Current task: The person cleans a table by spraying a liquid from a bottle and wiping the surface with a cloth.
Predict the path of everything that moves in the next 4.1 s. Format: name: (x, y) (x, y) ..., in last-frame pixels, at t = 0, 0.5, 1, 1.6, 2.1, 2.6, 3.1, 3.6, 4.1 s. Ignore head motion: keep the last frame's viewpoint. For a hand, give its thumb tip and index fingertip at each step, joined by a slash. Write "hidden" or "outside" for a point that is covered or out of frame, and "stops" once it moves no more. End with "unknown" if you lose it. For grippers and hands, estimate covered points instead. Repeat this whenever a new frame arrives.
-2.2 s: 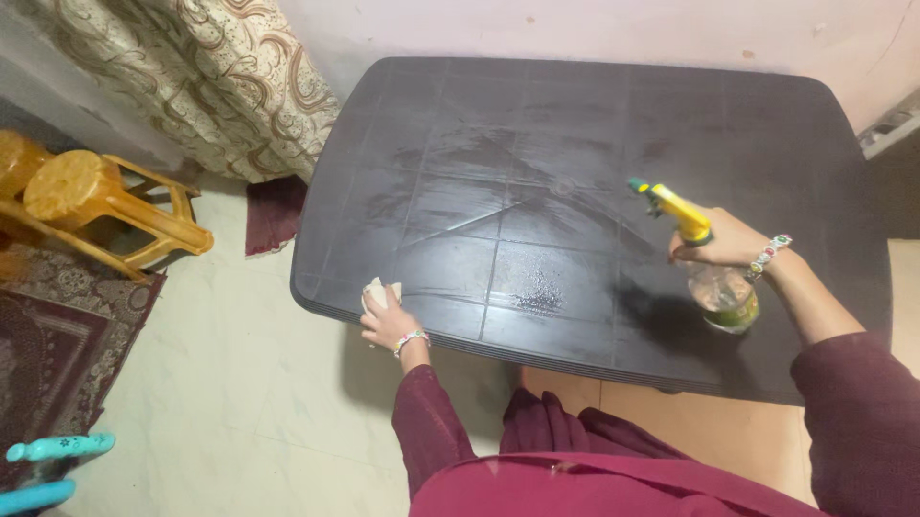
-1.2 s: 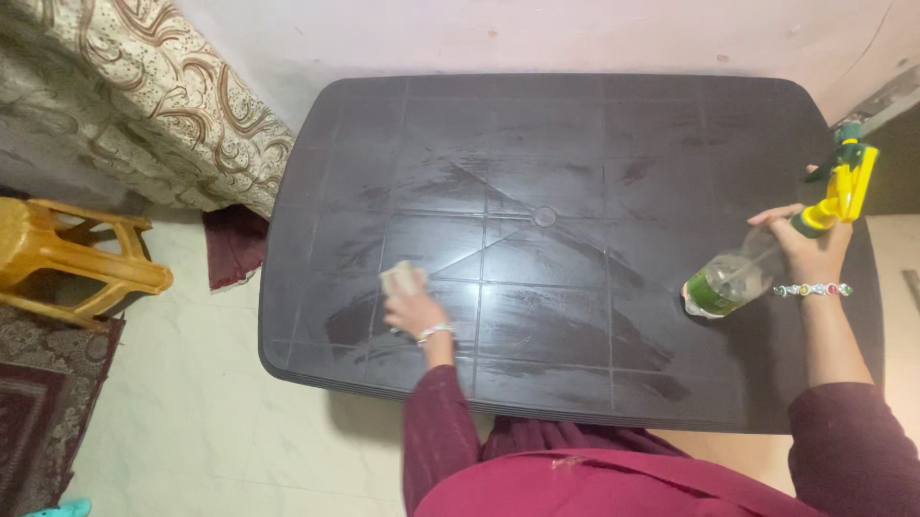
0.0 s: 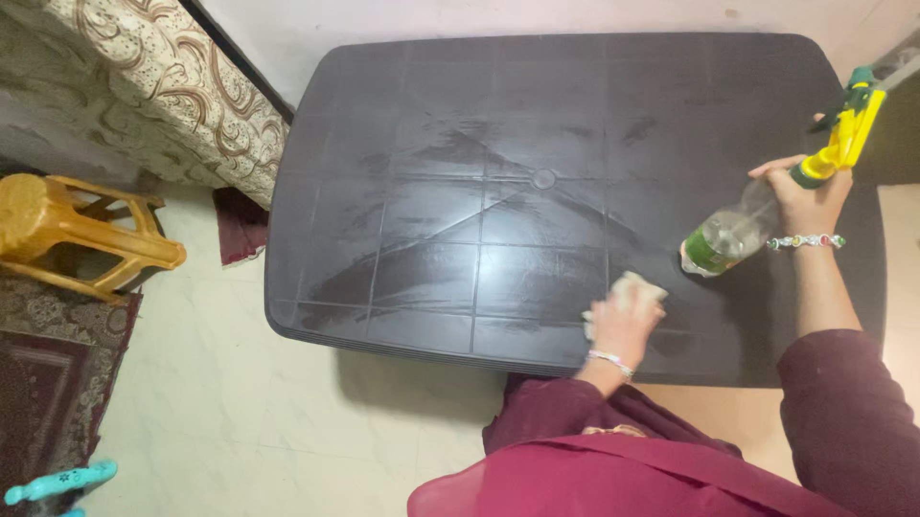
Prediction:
cream cleaning cloth: (630, 299) (435, 313) (669, 352) (428, 330) (665, 336) (472, 299) (560, 300) (557, 273) (435, 233)
clear spray bottle with yellow and green nozzle: (766, 205) (773, 219) (768, 212) (771, 220) (770, 214) (767, 219) (777, 221) (779, 223) (789, 222)
left hand: (645, 315)/(647, 301) (446, 332)/(456, 300) (672, 377)/(693, 365) (439, 362)/(451, 329) (659, 355)/(680, 348) (481, 321)/(483, 289) (558, 315)/(570, 296) (563, 293)/(571, 272) (446, 247)/(450, 230)
right hand: (773, 173)/(812, 132) (776, 191)/(826, 146) (774, 183)/(815, 143) (773, 188)/(824, 143) (775, 183)/(829, 141) (773, 191)/(824, 146) (783, 192)/(835, 146) (781, 191)/(832, 149) (795, 189)/(845, 152)

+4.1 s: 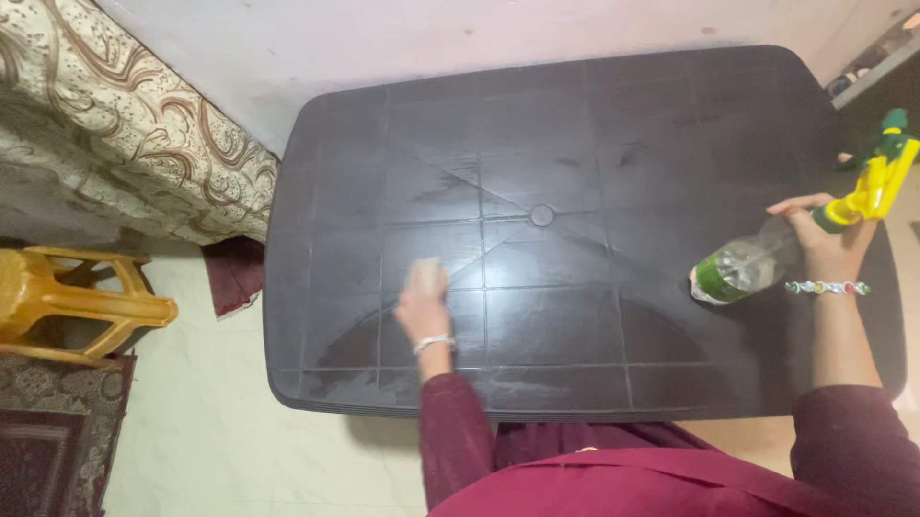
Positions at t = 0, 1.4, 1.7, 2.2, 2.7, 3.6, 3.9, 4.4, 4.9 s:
cream cleaning cloth: (425, 279) (433, 196) (679, 245) (328, 208) (442, 251) (384, 373) (668, 360) (479, 338) (695, 336)
clear spray bottle with yellow and green nozzle: (786, 244) (777, 236) (778, 236) (788, 237) (790, 236) (837, 271) (883, 290) (891, 295) (898, 300)
left hand: (438, 292)/(441, 273) (450, 204)/(436, 200) (677, 255)/(690, 238) (360, 213)/(348, 205) (463, 270)/(453, 245) (408, 385)/(401, 356) (672, 386)/(689, 362) (492, 352)/(499, 328) (701, 350)/(708, 332)
right hand: (788, 211)/(834, 171) (783, 209)/(783, 209) (786, 211)/(784, 208) (796, 207)/(813, 190) (795, 207)/(850, 164) (841, 234)/(853, 221) (899, 256)/outside (909, 255)/outside (906, 264)/outside

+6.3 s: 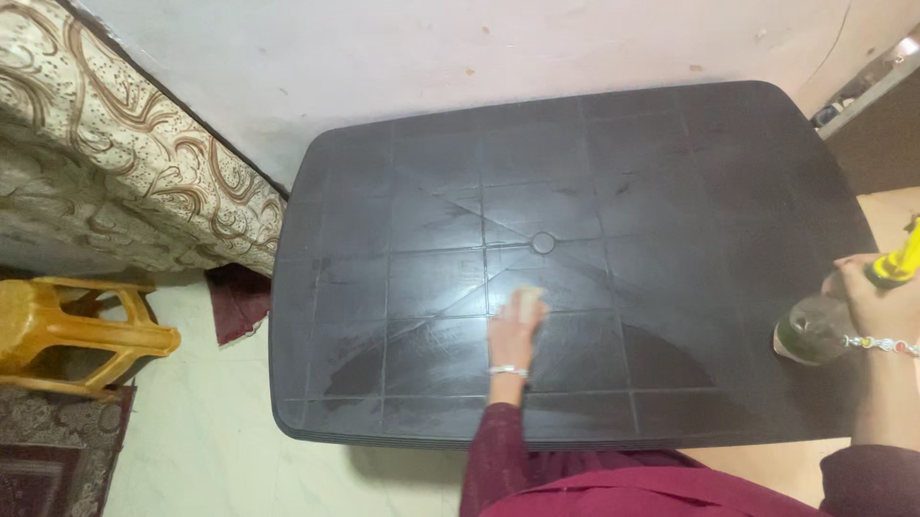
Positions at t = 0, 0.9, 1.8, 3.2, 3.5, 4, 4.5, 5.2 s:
cream cleaning cloth: (526, 306) (506, 270) (412, 248) (582, 336) (624, 385) (395, 381) (646, 399) (668, 388)
clear spray bottle with yellow and green nozzle: (847, 299) (689, 225) (702, 236) (678, 237) (678, 245) (751, 291) (778, 304) (780, 296)
left hand: (534, 320)/(533, 302) (508, 290)/(516, 269) (421, 269)/(428, 245) (592, 356)/(595, 340) (627, 409)/(642, 396) (420, 394)/(410, 372) (643, 422)/(658, 403) (666, 414)/(687, 396)
right hand: (850, 268)/(865, 263) (689, 200)/(721, 161) (700, 212)/(737, 170) (677, 209)/(708, 163) (678, 213)/(711, 166) (754, 257)/(783, 215) (780, 267)/(789, 250) (782, 264)/(828, 216)

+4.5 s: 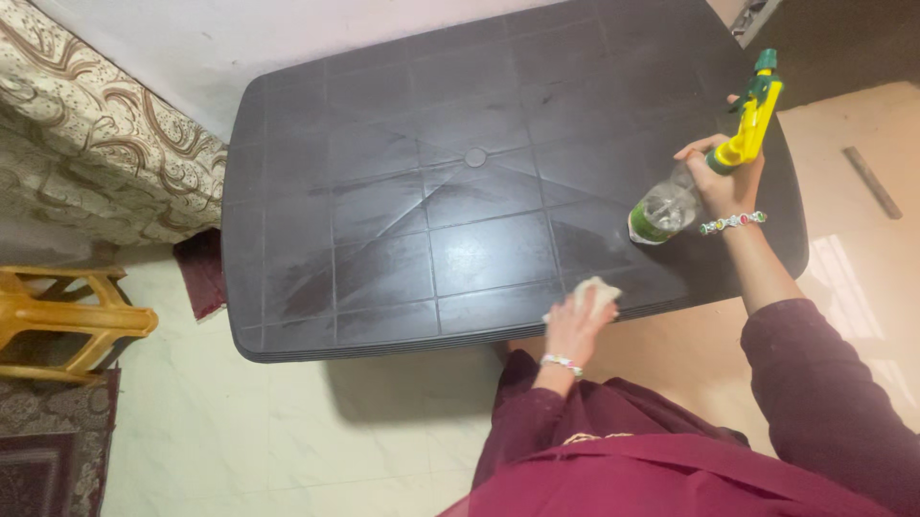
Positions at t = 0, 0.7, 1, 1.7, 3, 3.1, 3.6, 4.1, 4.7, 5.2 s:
cream cleaning cloth: (591, 299) (611, 287) (454, 258) (550, 226) (506, 114) (421, 119) (279, 273) (578, 241) (518, 260) (567, 246)
clear spray bottle with yellow and green nozzle: (693, 185) (693, 177) (695, 175) (658, 157) (651, 174) (653, 175) (659, 157) (671, 159) (777, 275) (786, 160)
left hand: (590, 320)/(602, 300) (611, 311)/(628, 291) (457, 275)/(456, 248) (554, 241)/(560, 227) (511, 130)/(514, 114) (433, 130)/(422, 122) (300, 275)/(285, 259) (582, 261)/(596, 241) (515, 280)/(531, 254) (574, 269)/(583, 242)
right hand: (692, 150)/(699, 132) (693, 146)/(728, 92) (696, 139)/(729, 90) (640, 127)/(669, 87) (625, 172)/(638, 123) (631, 170)/(644, 123) (640, 142)/(647, 115) (656, 139)/(672, 82) (741, 250)/(738, 211) (786, 133)/(784, 125)

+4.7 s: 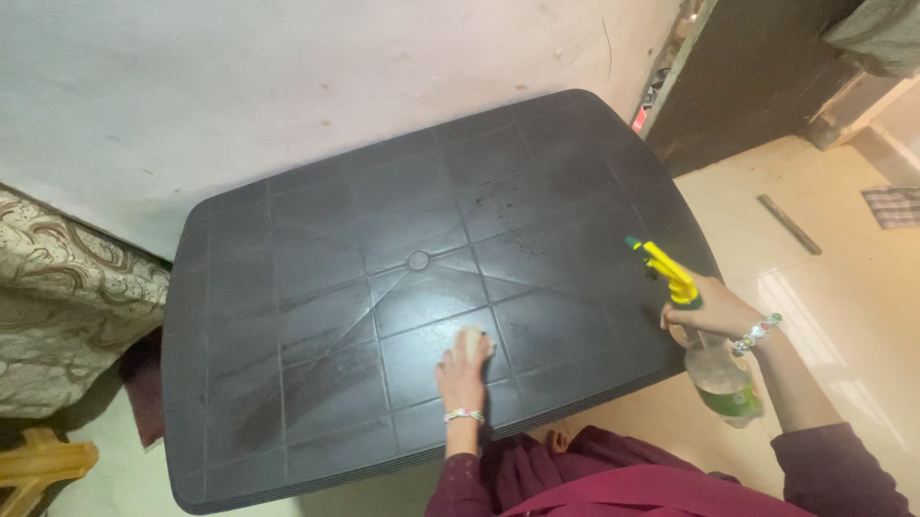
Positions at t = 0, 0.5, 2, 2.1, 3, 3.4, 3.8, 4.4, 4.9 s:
cream cleaning cloth: (471, 346) (517, 326) (391, 194) (432, 182) (432, 248) (615, 322) (382, 367) (528, 305) (364, 258)
clear spray bottle with yellow and green nozzle: (703, 336) (680, 235) (658, 216) (663, 216) (654, 223) (663, 215) (654, 223) (652, 216) (666, 220)
left hand: (471, 367)/(482, 338) (527, 347)/(531, 320) (410, 193)/(407, 181) (449, 182)/(441, 166) (450, 247)/(442, 235) (619, 342)/(632, 325) (413, 366)/(403, 348) (532, 321)/(535, 294) (380, 252)/(373, 246)
right hand: (666, 317)/(657, 279) (674, 212)/(670, 206) (655, 202)/(655, 188) (657, 203)/(653, 193) (648, 205)/(670, 161) (651, 197)/(668, 144) (642, 201)/(644, 165) (639, 196)/(634, 190) (658, 208)/(659, 184)

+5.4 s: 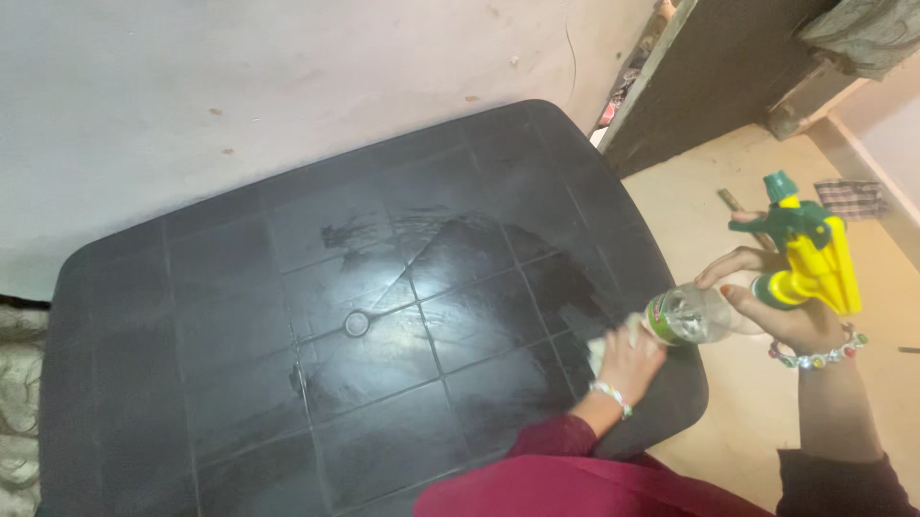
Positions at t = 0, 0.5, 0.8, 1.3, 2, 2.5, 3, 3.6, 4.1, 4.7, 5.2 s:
cream cleaning cloth: (621, 342) (412, 303) (632, 331) (382, 432) (535, 426) (324, 452) (410, 347) (374, 334) (397, 251) (322, 359) (297, 268)
clear spray bottle with yellow and green nozzle: (740, 302) (776, 353) (801, 382) (705, 375) (642, 363) (630, 346) (590, 320) (563, 302) (577, 316) (563, 303) (559, 311)
left hand: (647, 353)/(658, 333) (446, 296)/(438, 279) (635, 347)/(639, 322) (407, 440)/(398, 416) (545, 446)/(552, 421) (349, 449)/(339, 433) (420, 366)/(421, 348) (391, 355)/(382, 328) (406, 258)/(405, 239) (333, 367)/(327, 338) (308, 273)/(308, 263)
right hand: (726, 287)/(736, 222) (761, 334)/(779, 264) (778, 363)/(797, 288) (688, 358)/(693, 290) (621, 333)/(623, 283) (611, 314)/(629, 259) (577, 288)/(596, 241) (553, 274)/(577, 232) (573, 287)/(579, 275) (557, 269)/(576, 236) (554, 282)/(577, 237)

